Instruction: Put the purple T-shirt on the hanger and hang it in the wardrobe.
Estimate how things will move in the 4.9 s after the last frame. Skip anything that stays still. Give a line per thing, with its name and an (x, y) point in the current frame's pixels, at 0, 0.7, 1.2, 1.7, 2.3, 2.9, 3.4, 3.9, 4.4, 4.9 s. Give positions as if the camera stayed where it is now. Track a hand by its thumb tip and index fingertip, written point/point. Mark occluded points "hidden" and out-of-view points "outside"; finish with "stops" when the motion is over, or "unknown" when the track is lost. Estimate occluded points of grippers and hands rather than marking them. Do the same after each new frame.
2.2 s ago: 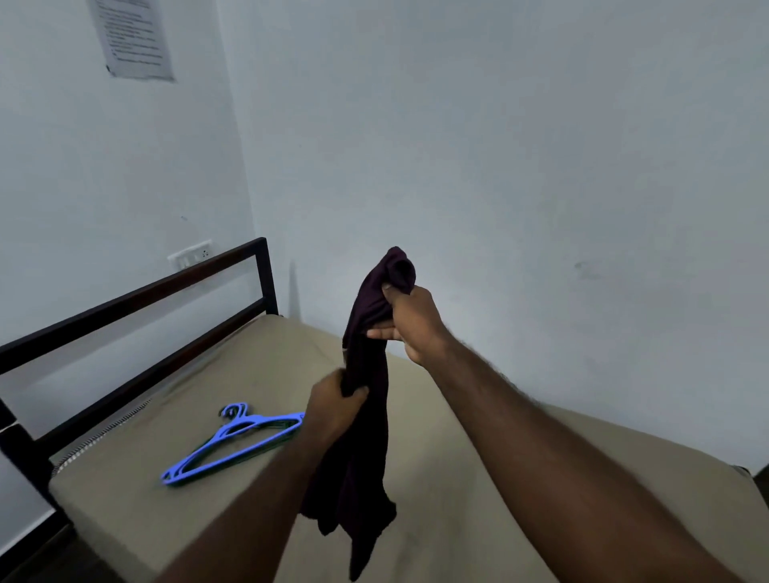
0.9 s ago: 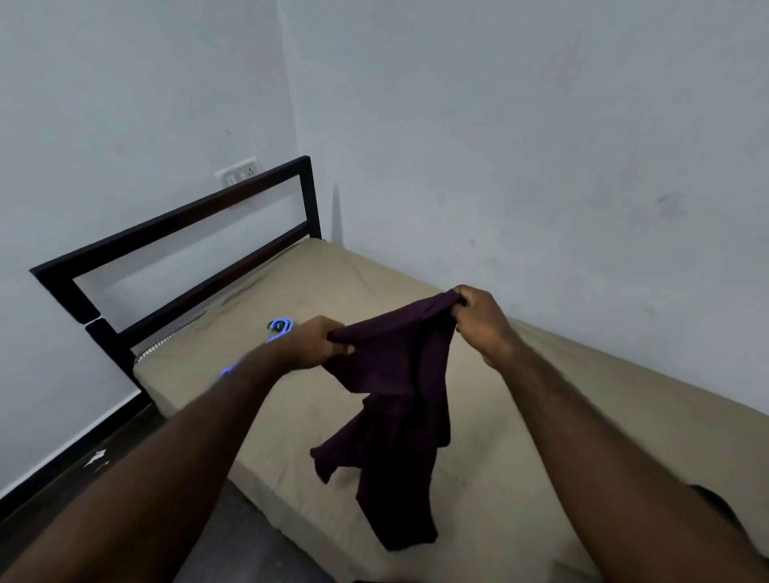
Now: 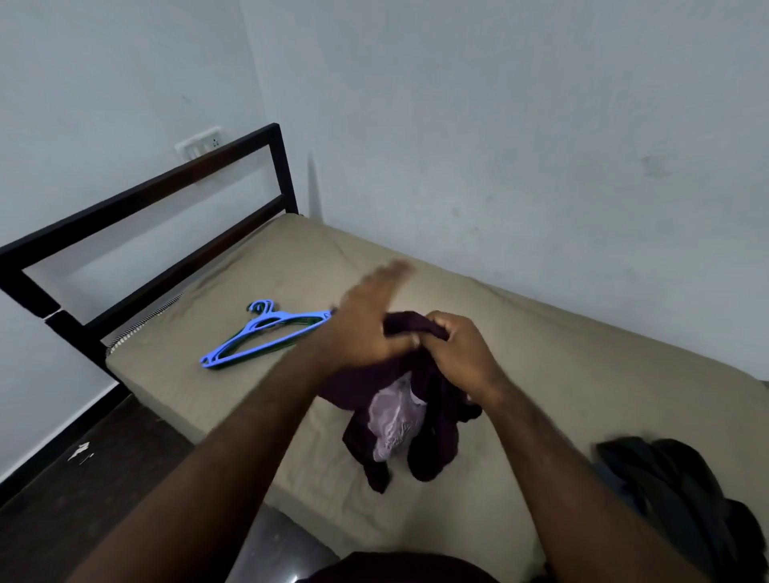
purple T-shirt with tree print: (402, 397) (415, 383) (426, 412) (420, 418) (406, 385) (402, 341) (409, 331) (401, 391) (371, 395) (401, 372)
left hand: (419, 336)/(410, 270) (408, 305)/(407, 301) (433, 307)/(439, 311) (444, 327)/(430, 339) (352, 261)/(350, 280) (274, 244)/(280, 245) (281, 231)/(283, 234) (293, 383)/(286, 384) (281, 299)/(282, 299) (331, 282)/(336, 283)
right hand: (415, 332)/(414, 343) (449, 313)/(441, 341) (442, 316)/(442, 325) (448, 321)/(449, 329) (462, 372)/(470, 376) (501, 264)/(511, 261) (504, 240)/(516, 253) (477, 378)/(499, 392) (486, 327)/(498, 340) (496, 309)/(507, 318)

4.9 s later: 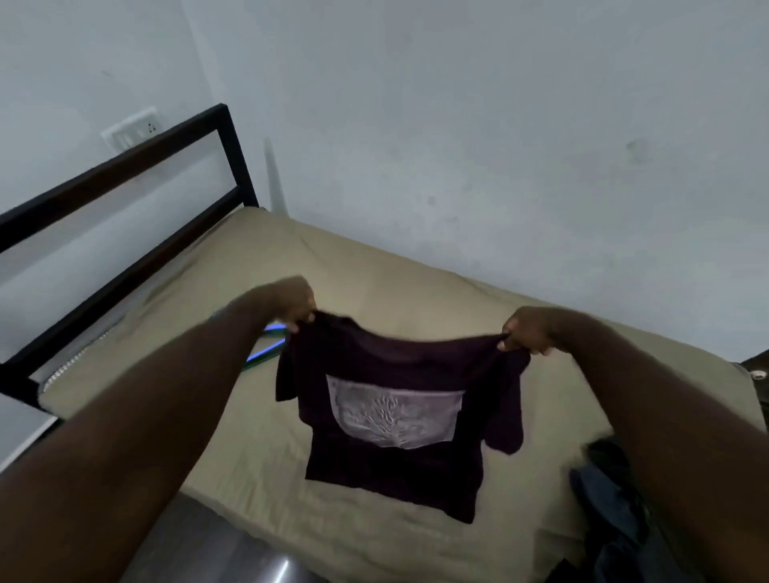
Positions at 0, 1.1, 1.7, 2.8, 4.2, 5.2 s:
purple T-shirt with tree print: (396, 415) (389, 405) (387, 395) (386, 403) (387, 415) (393, 412)
left hand: (306, 312)/(312, 312) (325, 438)/(321, 443) (335, 455)/(324, 457) (303, 437)/(309, 430) (363, 477)/(357, 476) (303, 473)/(297, 467)
right hand: (497, 334)/(510, 343) (456, 467)/(454, 465) (426, 463)/(429, 458) (468, 450)/(461, 456) (465, 482)/(459, 480) (408, 478)/(412, 482)

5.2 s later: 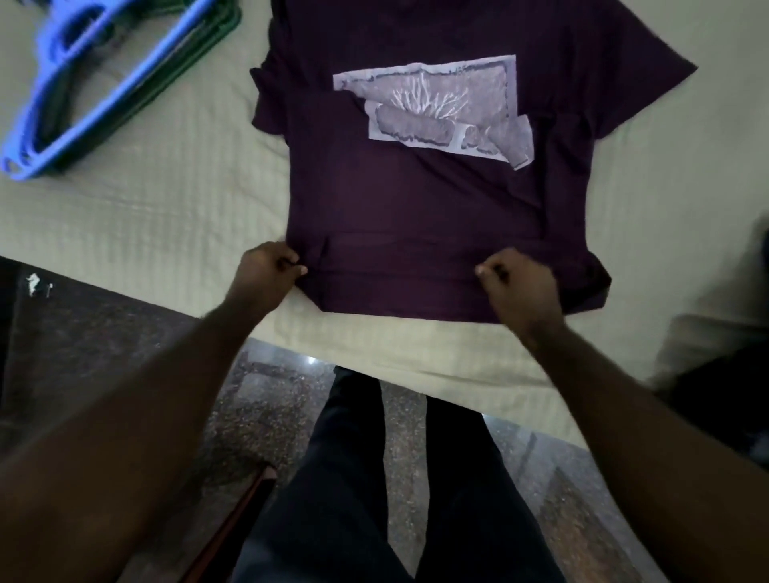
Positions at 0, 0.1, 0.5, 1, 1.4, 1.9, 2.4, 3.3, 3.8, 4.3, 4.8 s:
purple T-shirt with tree print: (439, 150) (443, 151) (458, 151) (465, 154) (464, 159) (449, 161) (449, 161) (449, 161) (449, 161) (449, 161) (436, 145)
blue plastic hanger: (96, 48) (96, 48) (96, 48) (96, 48) (96, 48) (96, 48) (95, 30) (117, 53) (175, 53) (387, 176) (504, 330)
blue plastic hanger: (97, 35) (97, 35) (97, 35) (97, 35) (97, 35) (97, 35) (97, 35) (97, 35) outside (139, 22) (139, 22)
left hand: (304, 269)/(294, 261) (296, 262)/(291, 259) (315, 275)/(300, 264) (295, 262)/(303, 254) (282, 264)/(290, 252) (206, 206)/(207, 190) (89, 125)/(92, 120) (130, 135)/(129, 136) (219, 168)/(211, 177) (386, 243)/(387, 245) (397, 271)/(387, 224)
right hand: (478, 267)/(484, 271) (422, 281)/(427, 278) (342, 282)/(333, 260) (314, 270)/(313, 249) (296, 271)/(313, 256) (256, 237)/(257, 228) (251, 242)/(258, 199) (243, 228)/(250, 204) (225, 140)/(241, 144) (441, 203)/(425, 193) (546, 293)/(536, 324)

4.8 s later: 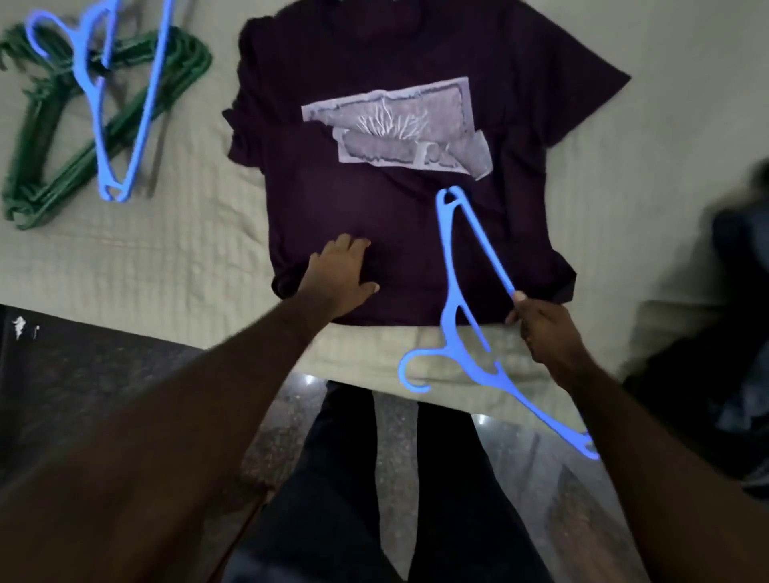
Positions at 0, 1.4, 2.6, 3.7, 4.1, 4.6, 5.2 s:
purple T-shirt with tree print: (406, 162) (407, 163) (409, 175) (411, 175) (412, 187) (418, 188) (417, 179)
blue plastic hanger: (481, 331) (482, 312) (400, 306) (347, 335) (347, 335) (353, 326) hidden
left hand: (377, 284)/(364, 240) (283, 288)/(288, 265) (283, 313)/(286, 307) (297, 332)/(282, 315) (330, 339)/(326, 321) (317, 304)/(308, 308) (305, 331)/(289, 330)
right hand: (518, 293)/(511, 323) (536, 306)/(511, 325) (483, 273)/(471, 277) (612, 300)/(609, 291) (543, 295)/(539, 323) (387, 321)/(388, 313) (386, 306)/(381, 292)

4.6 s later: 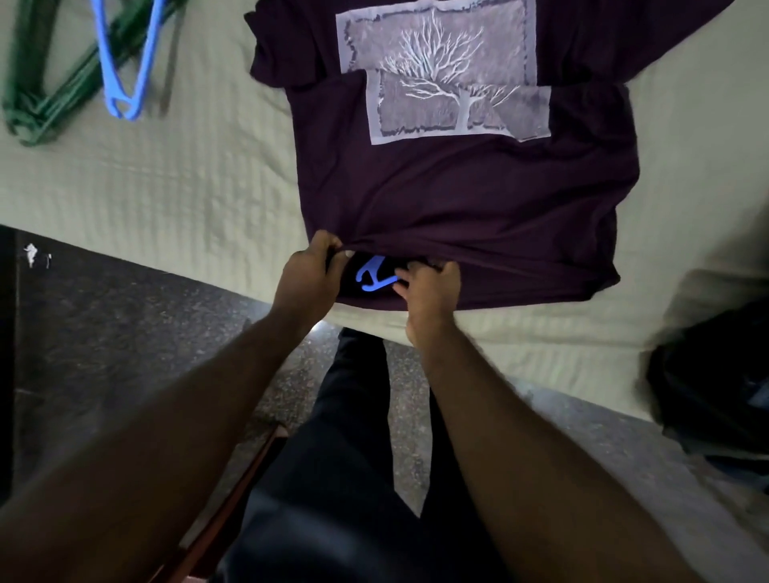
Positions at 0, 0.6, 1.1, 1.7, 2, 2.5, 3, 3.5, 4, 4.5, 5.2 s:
purple T-shirt with tree print: (457, 126) (453, 116) (448, 102) (449, 111) (451, 110) (452, 112) (451, 113) (450, 109) (443, 114) stops
left hand: (344, 248)/(334, 252) (329, 276)/(314, 274) (332, 266)/(331, 250) (330, 315)/(333, 291) (363, 303)/(355, 268) (367, 299)/(359, 289) (354, 264)/(331, 264) (345, 256)/(338, 275) (333, 239)/(328, 270) (341, 235)/(342, 234) (347, 240)/(346, 252)
right hand: (414, 272)/(415, 264) (414, 256)/(409, 241) (447, 228)/(451, 218) (478, 228)/(478, 220) (562, 217)/(564, 222) (581, 247)/(611, 225) (561, 249)/(578, 258) (524, 269)/(531, 240) (547, 227)/(543, 245) (547, 228)/(567, 207) (525, 231)/(531, 219)

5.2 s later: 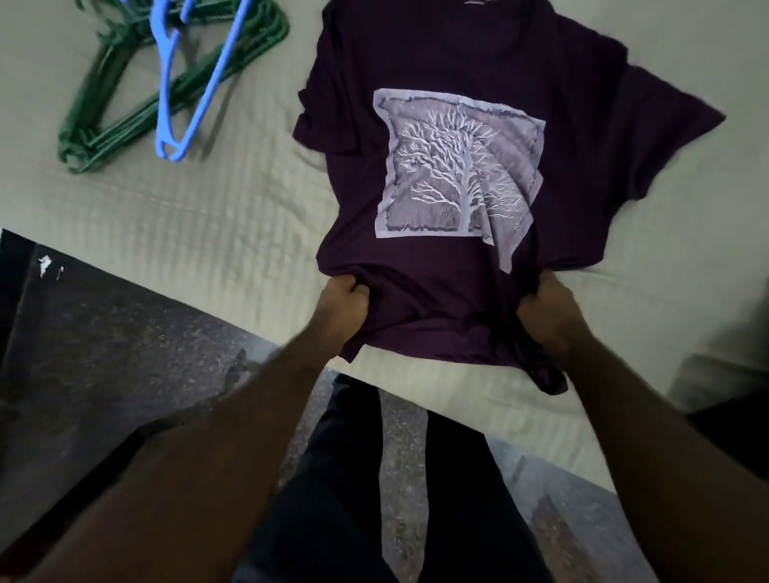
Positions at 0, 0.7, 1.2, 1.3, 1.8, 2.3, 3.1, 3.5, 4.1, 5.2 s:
purple T-shirt with tree print: (463, 186) (450, 177) (441, 178) (444, 179) (452, 179) (448, 185) (448, 193) (447, 188) (450, 194) (448, 207)
left hand: (360, 291)/(358, 302) (341, 267)/(327, 287) (343, 282)/(333, 308) (340, 283)/(330, 308) (365, 269)/(357, 239) (362, 275)/(363, 279) (372, 308)/(371, 294) (359, 280)/(373, 267) (388, 278)/(383, 256) (407, 259)/(399, 256)
right hand: (532, 300)/(537, 289) (353, 270)/(360, 264) (351, 290)/(357, 299) (350, 294)/(354, 300) (468, 277)/(474, 251) (467, 286)/(470, 287) (466, 301)/(467, 280) (459, 271)/(467, 274) (528, 274)/(530, 275) (518, 238)/(529, 253)

